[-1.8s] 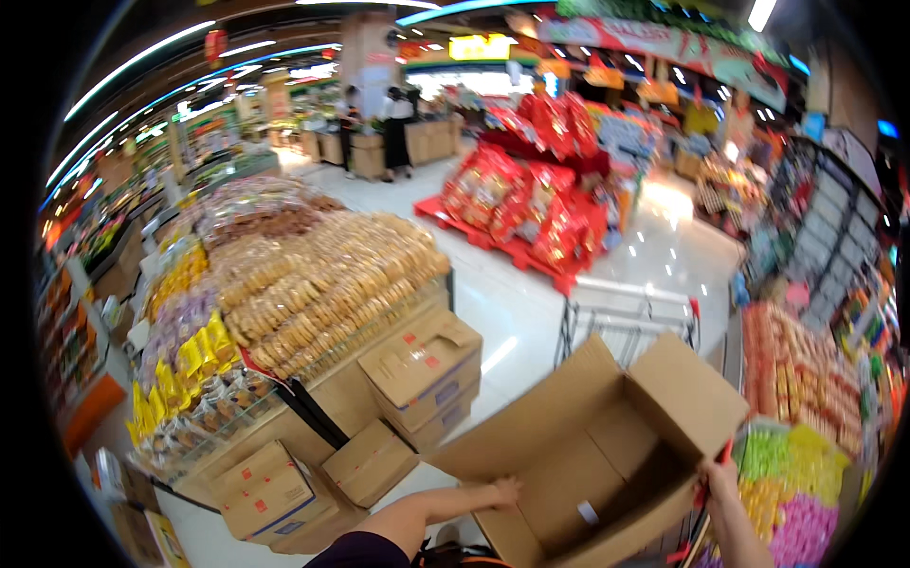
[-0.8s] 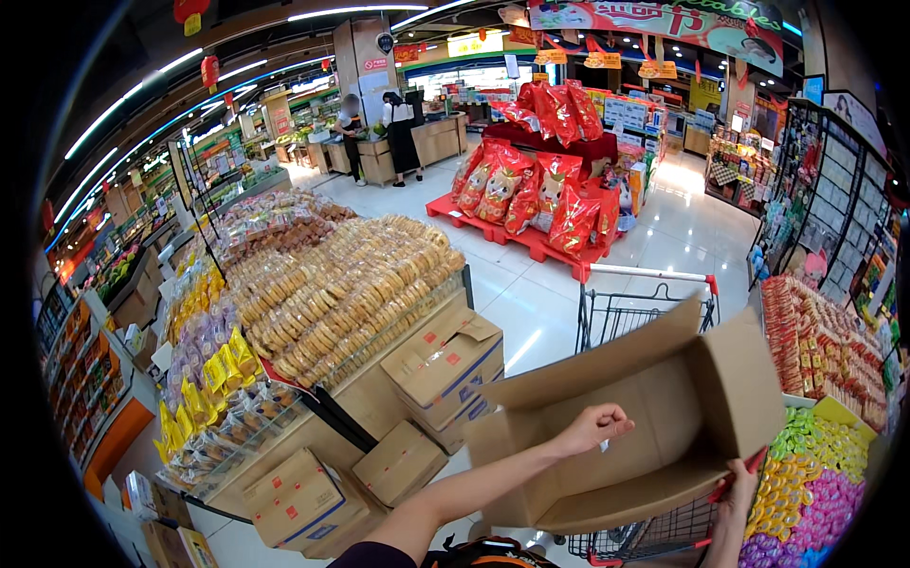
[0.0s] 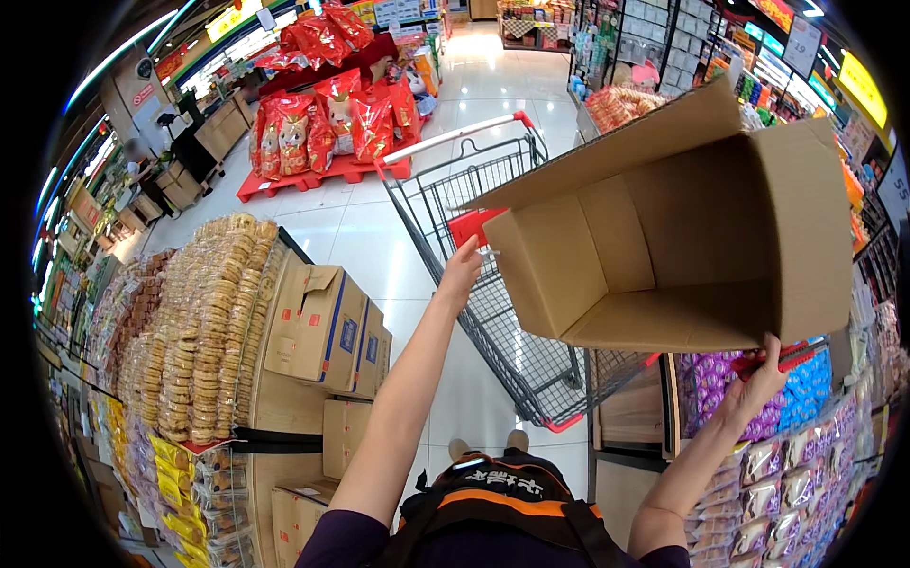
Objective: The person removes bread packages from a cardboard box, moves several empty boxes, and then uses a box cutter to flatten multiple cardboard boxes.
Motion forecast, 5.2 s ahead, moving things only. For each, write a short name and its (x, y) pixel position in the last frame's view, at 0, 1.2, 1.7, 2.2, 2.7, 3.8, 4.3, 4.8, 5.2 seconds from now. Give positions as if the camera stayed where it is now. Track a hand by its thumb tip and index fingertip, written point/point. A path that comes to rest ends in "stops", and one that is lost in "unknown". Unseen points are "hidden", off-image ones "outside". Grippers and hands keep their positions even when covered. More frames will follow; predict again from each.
cardboard box with red stripe and white label: (668, 234) (277, 371) (301, 434) (298, 441) (309, 444) (315, 449) (302, 445) (308, 443) (297, 442)
red box cutter: (768, 358) (372, 412) (378, 397) (368, 365) (355, 377) (293, 381) (296, 385) (289, 389) (286, 390)
left hand: (482, 255)/(475, 238) (325, 397)/(318, 384) (343, 474)/(315, 480) (317, 478)/(323, 485) (333, 481)/(338, 484) (325, 482)/(334, 481) (309, 478)/(323, 476) (316, 476)/(328, 476) (307, 471)/(318, 472)
right hand: (770, 335)/(776, 339) (358, 414)/(362, 409) (366, 391)/(369, 394) (361, 370)/(360, 370) (351, 376)/(353, 377) (296, 394)/(295, 376) (299, 391)/(297, 380) (296, 394)/(289, 381) (294, 395)/(286, 382)

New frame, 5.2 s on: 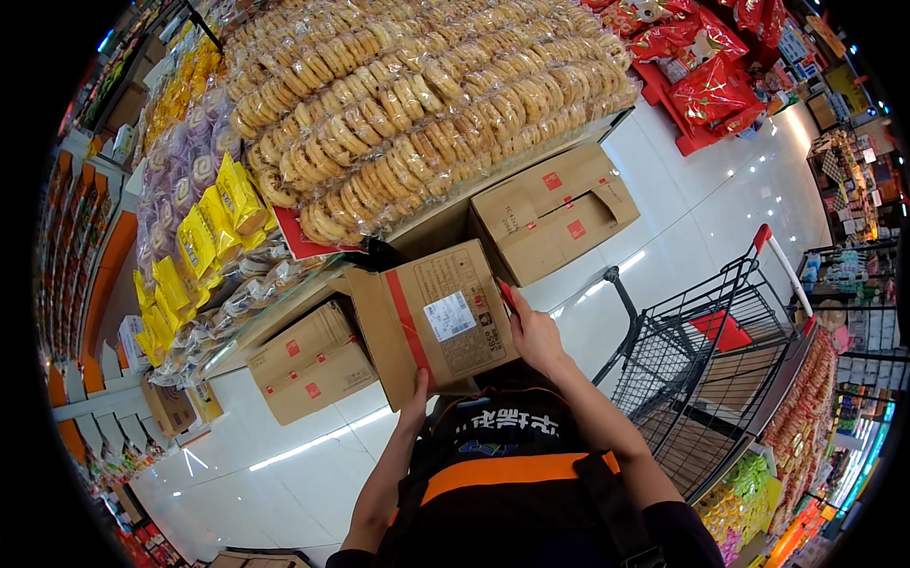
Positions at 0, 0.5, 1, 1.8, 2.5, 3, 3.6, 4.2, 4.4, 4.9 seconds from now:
cardboard box with red stripe and white label: (434, 319) (445, 330) (451, 325) (494, 349) (777, 333) (823, 400) (873, 390) (836, 374) stops
red box cutter: (508, 297) (546, 296) (580, 296) (587, 355) (784, 437) (758, 492) (803, 482) (829, 410) (832, 398) (842, 393)
left hand: (422, 370)/(422, 363) (422, 374)/(422, 368) (429, 375)/(437, 369) (451, 373)/(459, 368) (607, 511)/(624, 509) (730, 461)/(745, 472) (806, 432)/(807, 436) (845, 344)/(844, 334) stops
right hand: (515, 318)/(517, 288) (521, 342)/(520, 330) (556, 328)/(557, 311) (559, 374)/(575, 355) (764, 431)/(794, 420) (754, 476)/(766, 485) (809, 463)/(812, 483) (814, 423)/(834, 416) (816, 414)/(837, 404) (824, 413)/(847, 402)

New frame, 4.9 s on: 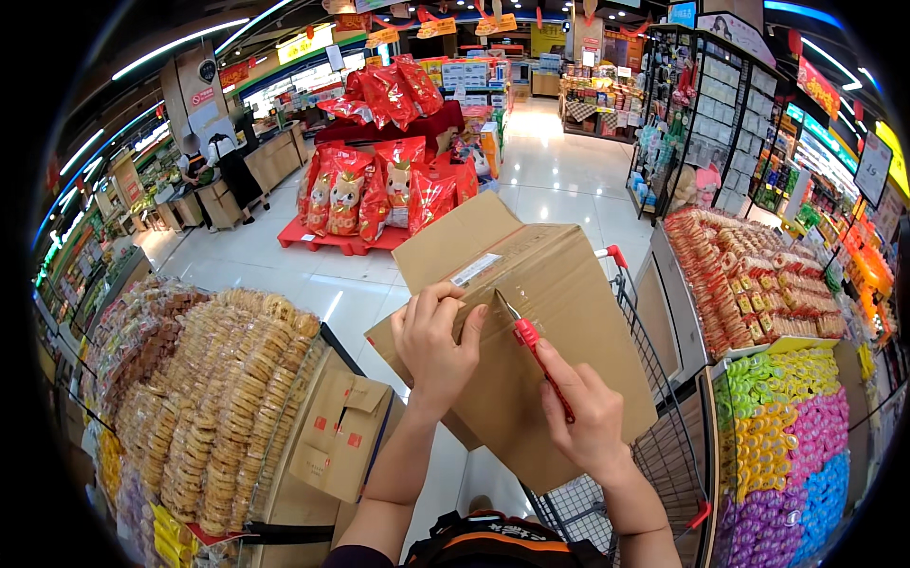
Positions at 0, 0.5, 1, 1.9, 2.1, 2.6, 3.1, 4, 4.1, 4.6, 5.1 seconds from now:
cardboard box with red stripe and white label: (519, 338) (528, 348) (521, 352) (553, 391) (536, 399) (563, 418) (580, 434) (589, 343) (596, 337) (608, 326) (604, 331)
red box cutter: (533, 345) (545, 351) (586, 427) (628, 364) (624, 366) (724, 362) (674, 383) (514, 423) (505, 426) (644, 456) (636, 450)
left hand: (481, 307)/(463, 311) (496, 316)/(482, 317) (477, 292)/(464, 295) (539, 324)/(505, 320) (545, 355)/(506, 349) (477, 424)/(492, 409) (430, 374)/(472, 390) (629, 451)/(633, 421) (620, 436)/(621, 410) (582, 370)/(581, 345) (576, 371)/(568, 344)
right hand: (550, 385)/(545, 344) (558, 385)/(551, 343) (599, 457)/(594, 429) (598, 416)/(626, 372) (602, 418)/(626, 369) (694, 400)/(693, 381) (732, 377)/(728, 363) (533, 412)/(553, 404) (537, 434)/(546, 417) (633, 479)/(656, 453) (624, 469)/(647, 441)

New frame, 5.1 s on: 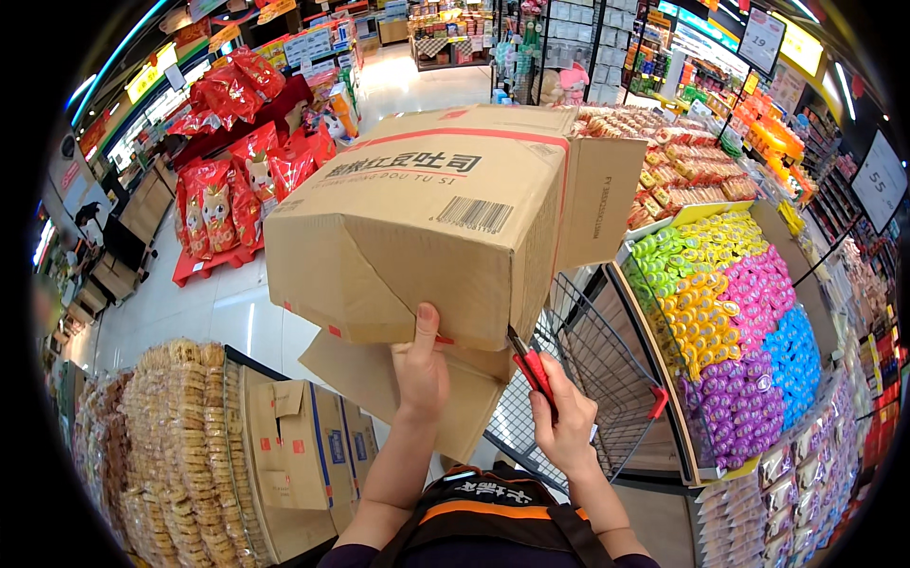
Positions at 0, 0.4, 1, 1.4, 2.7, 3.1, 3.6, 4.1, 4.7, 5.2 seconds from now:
cardboard box with red stripe and white label: (441, 253) (456, 283) (482, 330) (502, 322) (400, 319) (367, 359) (383, 384) (496, 328) (481, 282) (481, 306)
red box cutter: (533, 369) (562, 400) (623, 356) (663, 324) (316, 358) (391, 405) hidden hidden (587, 342) hidden
left hand: (419, 306)/(409, 279) (442, 354)/(439, 338) (583, 435)/(582, 397) (532, 398)/(513, 360) (289, 401)/(311, 363) (327, 455)/(320, 442) (337, 467)/(327, 457) (487, 443)/(522, 414) (473, 348)/(474, 339) (543, 404)/(522, 386)
right hand: (530, 393)/(539, 358) (559, 425)/(559, 400) (569, 405)/(607, 355) (640, 360)/(644, 345) (353, 392)/(350, 376) (396, 438)/(386, 419) (520, 389)/(518, 384) (508, 373)/(496, 366) (585, 331)/(587, 315) (567, 381)/(556, 384)

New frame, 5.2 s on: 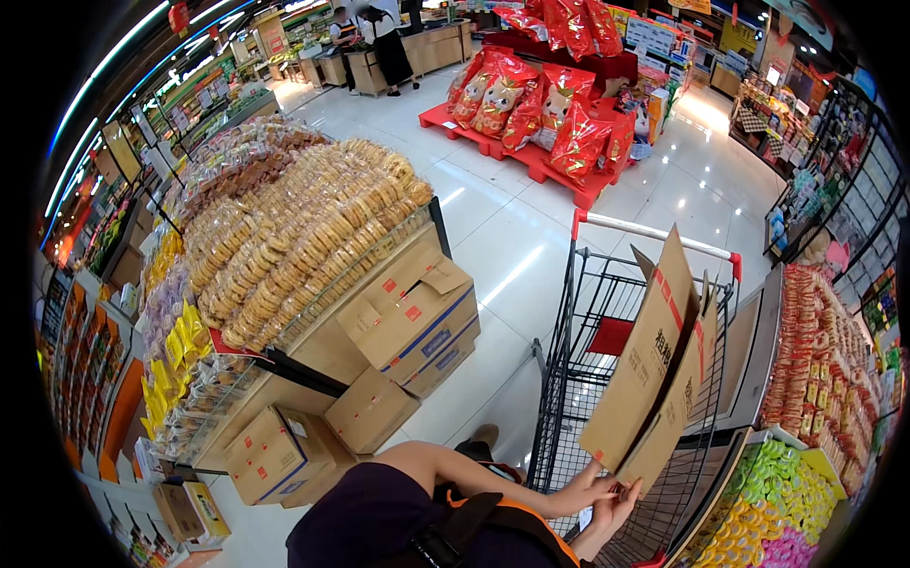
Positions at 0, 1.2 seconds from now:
cardboard box with red stripe and white label: (657, 369) (603, 464)
left hand: (617, 479)/(619, 452) (511, 474)/(520, 469)
right hand: (641, 481)/(632, 475) (623, 495)/(642, 486)

